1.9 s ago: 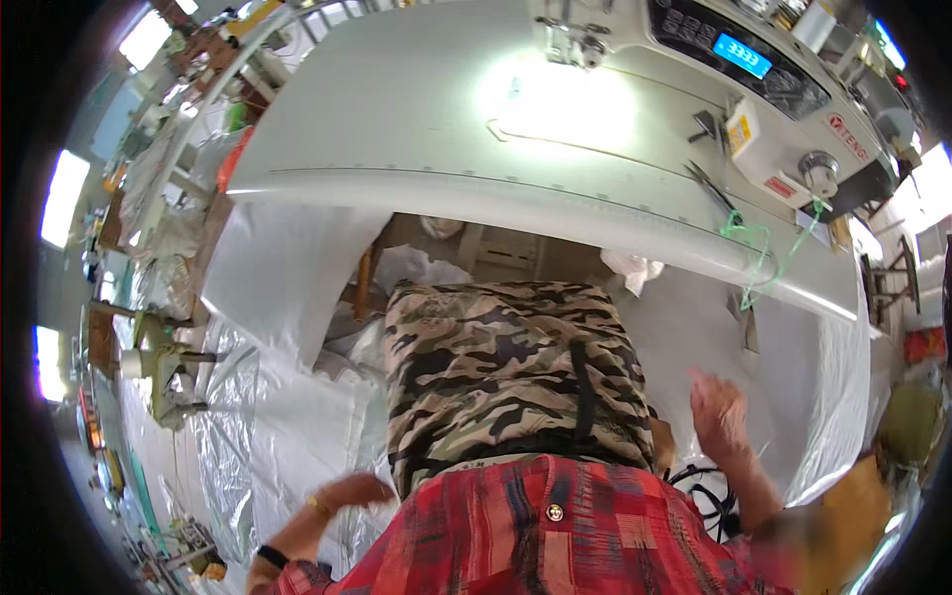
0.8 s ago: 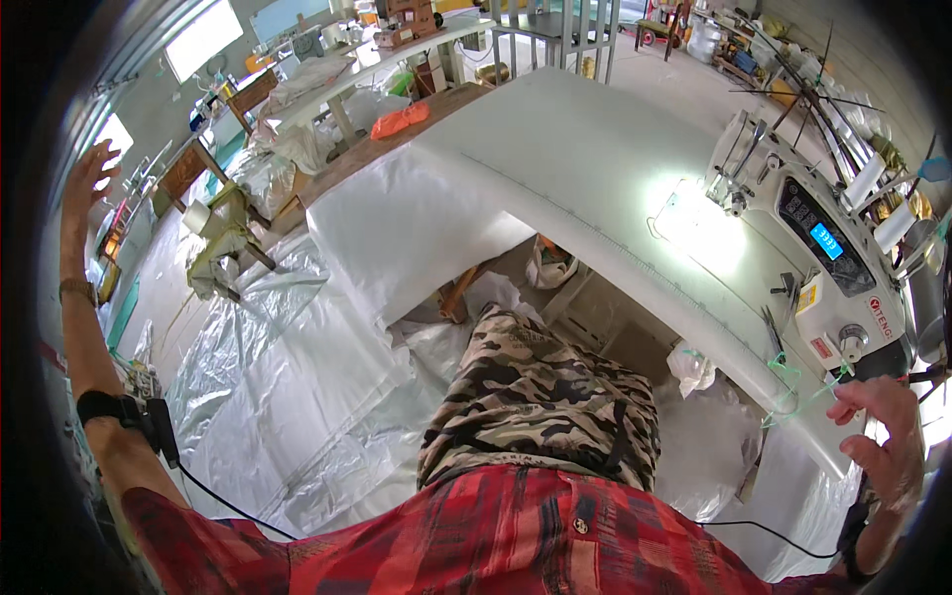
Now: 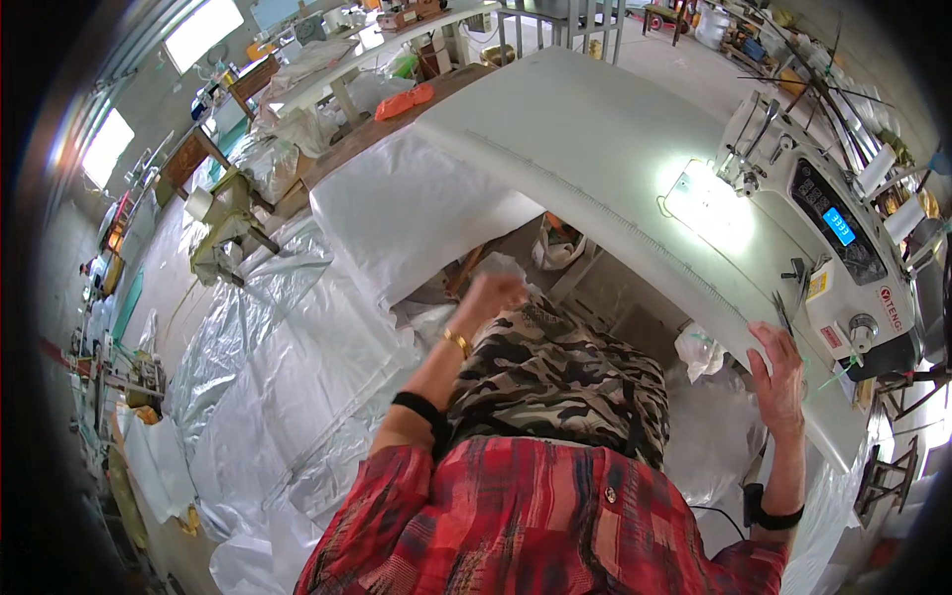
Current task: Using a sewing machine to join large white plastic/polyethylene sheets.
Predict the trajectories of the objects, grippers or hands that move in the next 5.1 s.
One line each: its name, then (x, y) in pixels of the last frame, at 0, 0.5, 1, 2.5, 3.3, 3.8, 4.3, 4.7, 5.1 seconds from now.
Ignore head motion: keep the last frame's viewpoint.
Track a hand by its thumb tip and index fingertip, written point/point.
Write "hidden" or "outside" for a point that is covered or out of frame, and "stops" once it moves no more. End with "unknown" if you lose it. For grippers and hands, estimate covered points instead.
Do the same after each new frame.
white woven plastic sheet: (409, 208) (409, 208) (409, 208) (420, 215) (436, 232) (398, 248) (452, 225) (522, 253) (524, 230)
left hand: (522, 290)/(525, 288) (439, 278)/(441, 277) (412, 267)/(412, 260) (319, 206)/(322, 200) (372, 263)/(376, 265) (88, 260)/(84, 231) (365, 103)/outside (618, 97)/(646, 67) (662, 65)/(661, 51)
right hand: (754, 353)/(755, 326) (745, 308)/(746, 294) (749, 311)/(748, 307) (760, 318)/(759, 312) (575, 326)/(606, 262) (595, 272)/(606, 237) (683, 193)/(681, 173) (667, 208)/(675, 188) (559, 294)/(617, 217)

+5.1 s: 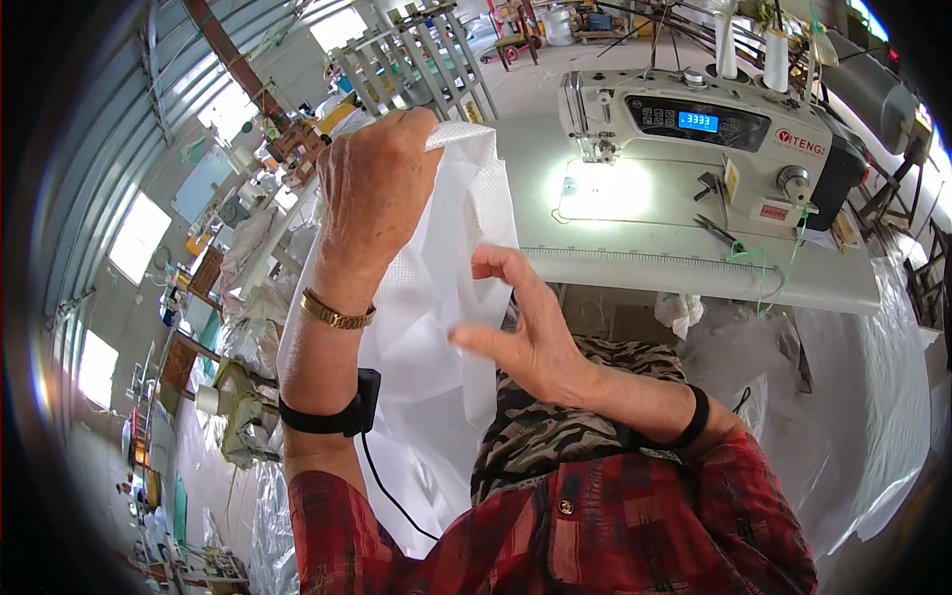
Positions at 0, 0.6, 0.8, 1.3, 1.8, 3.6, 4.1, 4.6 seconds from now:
white woven plastic sheet: (434, 305) (434, 321) (446, 323) (460, 284) (551, 318) (583, 336) (563, 369) (568, 367)
translucent plastic liner: (811, 394) (811, 394) (811, 394) (811, 394) (811, 394) (811, 394) (811, 394) (814, 414)
left hand: (431, 137)/(426, 129) (183, 140)/(179, 142) (179, 150)/(174, 156) (163, 83)/(185, 80) (476, 138)/(462, 106) (503, 199)/(490, 183) (523, 231)/(511, 209) (524, 225)/(522, 200)
right hand: (450, 334)/(471, 258) (737, 326)/(736, 331) (745, 379)/(753, 388) (612, 319)/(642, 266) (688, 393)/(696, 409) (692, 417)/(697, 429) (767, 430)/(780, 425) (810, 451)/(812, 455)

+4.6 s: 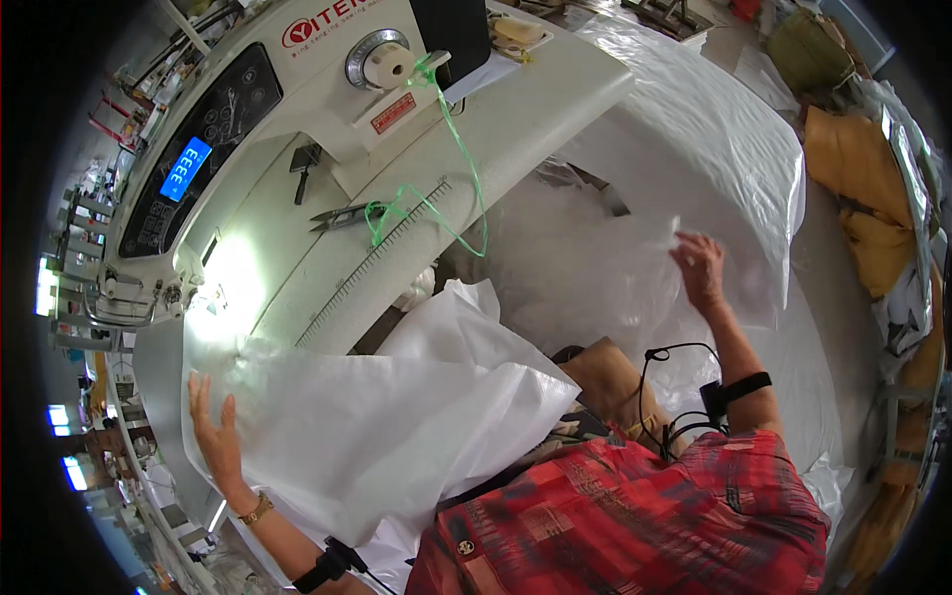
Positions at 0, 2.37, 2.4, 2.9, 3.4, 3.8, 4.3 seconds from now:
white woven plastic sheet: (387, 431) outside stops
translucent plastic liner: (647, 253) (252, 516) (260, 475) (176, 457) (278, 552) (223, 570) (197, 486)
right hand: (673, 256)/(678, 256) (332, 197)/(354, 205) (273, 221)/(297, 221) (286, 449)/(242, 370) (374, 387)/(359, 366) (185, 496)/(168, 479) (195, 350)/(220, 327)

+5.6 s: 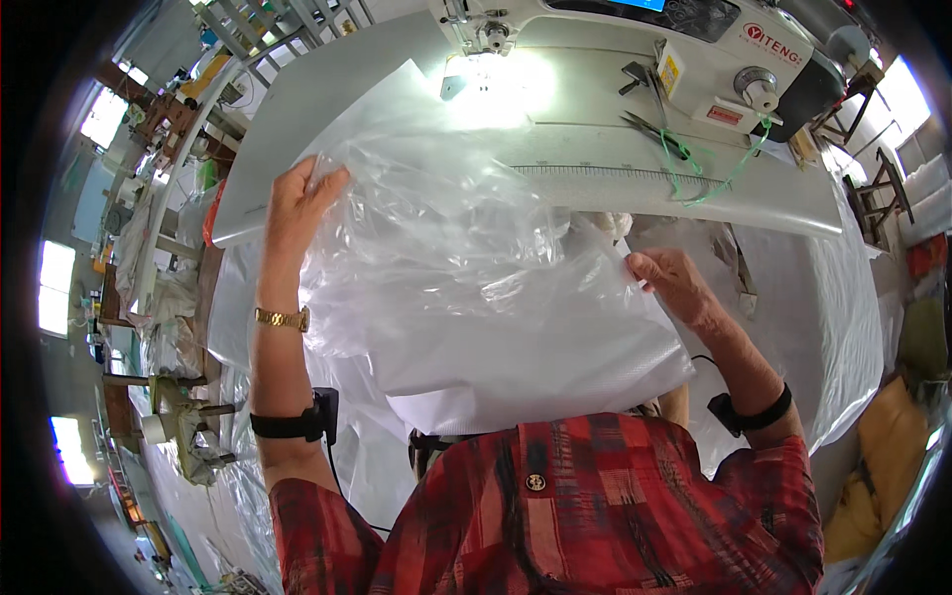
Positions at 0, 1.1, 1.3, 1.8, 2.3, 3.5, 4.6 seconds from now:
white woven plastic sheet: (498, 357) (525, 366) (525, 366) (525, 366) (525, 366) (525, 366) (495, 271)
translucent plastic liner: (424, 245) (391, 243) (375, 235) (426, 261) (240, 273) (396, 255) (429, 231)
left hand: (340, 172)/(332, 165) (548, 256)/(537, 251) (510, 248)/(506, 240) (302, 188)/(321, 189) unknown
right hand: (631, 260)/(630, 275) (581, 232)/(574, 229) (573, 247)/(579, 243) (564, 310)/(546, 241) (433, 372)/(395, 267) (486, 384)/(490, 383) (446, 186)/(448, 158)

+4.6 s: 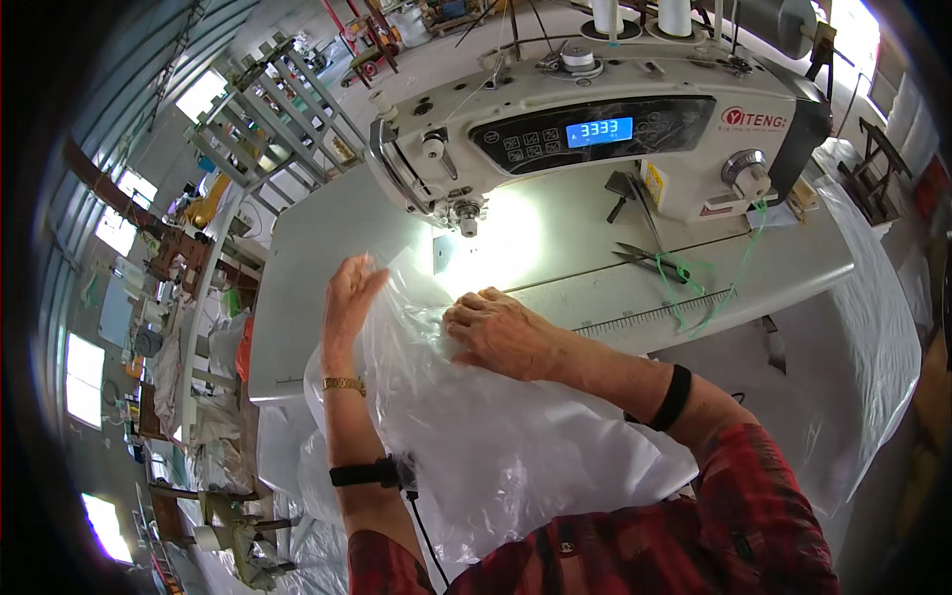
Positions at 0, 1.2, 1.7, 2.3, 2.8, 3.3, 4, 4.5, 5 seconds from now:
white woven plastic sheet: (521, 439) (498, 525) (499, 538) (489, 528) (471, 543) (470, 537) (473, 550) (470, 536) (475, 526)
translucent plastic liner: (454, 402) (468, 488) (477, 494) (468, 489) (454, 501) (453, 499) (458, 508) (446, 502) (447, 492)
left hand: (375, 264)/(369, 262) (445, 346)/(426, 366) (442, 363)/(416, 377) (430, 384)/(400, 324) (424, 345)/(390, 355) (406, 341)/(402, 354) (401, 343)/(387, 373) (401, 347)/(403, 359) (420, 331)/(414, 357)
right hand: (460, 362)/(456, 330) (432, 333)/(458, 317) (467, 311)/(471, 329) (464, 332)/(465, 332) (441, 353)/(433, 352) (432, 367)/(445, 370) (423, 367)/(430, 359) (423, 366)/(456, 379) (451, 370)/(486, 369)

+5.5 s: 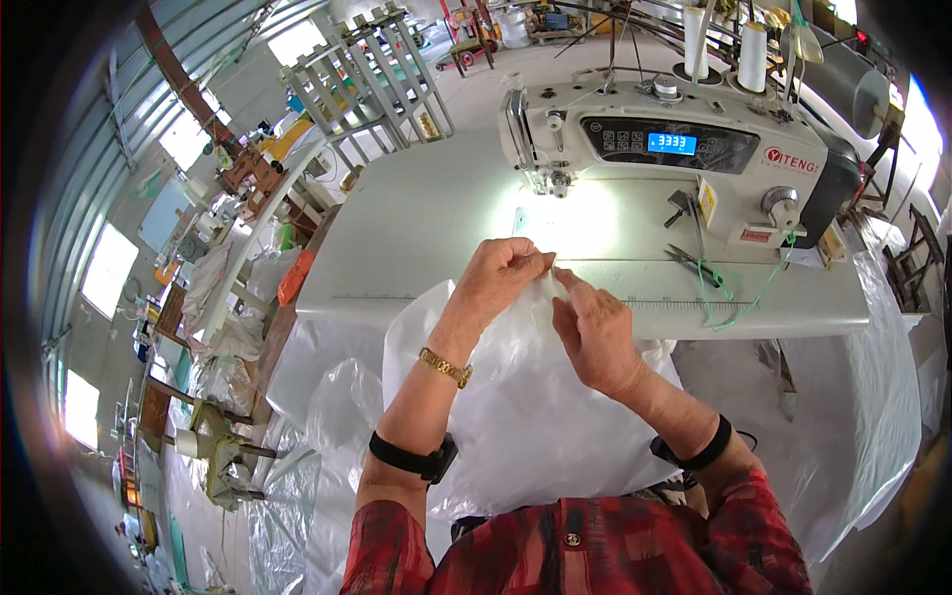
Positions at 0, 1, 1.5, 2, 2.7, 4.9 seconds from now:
white woven plastic sheet: (528, 409) (556, 389) (567, 379) (566, 374) (571, 370) (540, 375)
translucent plastic liner: (506, 394) (512, 392) (530, 375) (529, 378) (453, 410) (508, 368)
left hand: (548, 260)/(533, 279) (555, 251)/(547, 253) (558, 251)/(546, 254) (564, 245)/(551, 252) (578, 234)/(571, 241) (546, 278)/(549, 246)
right hand: (561, 306)/(562, 274) (612, 304)/(598, 293) (610, 319)/(597, 302) (615, 296)/(604, 290) (626, 273)/(618, 263) (563, 257)/(563, 248)

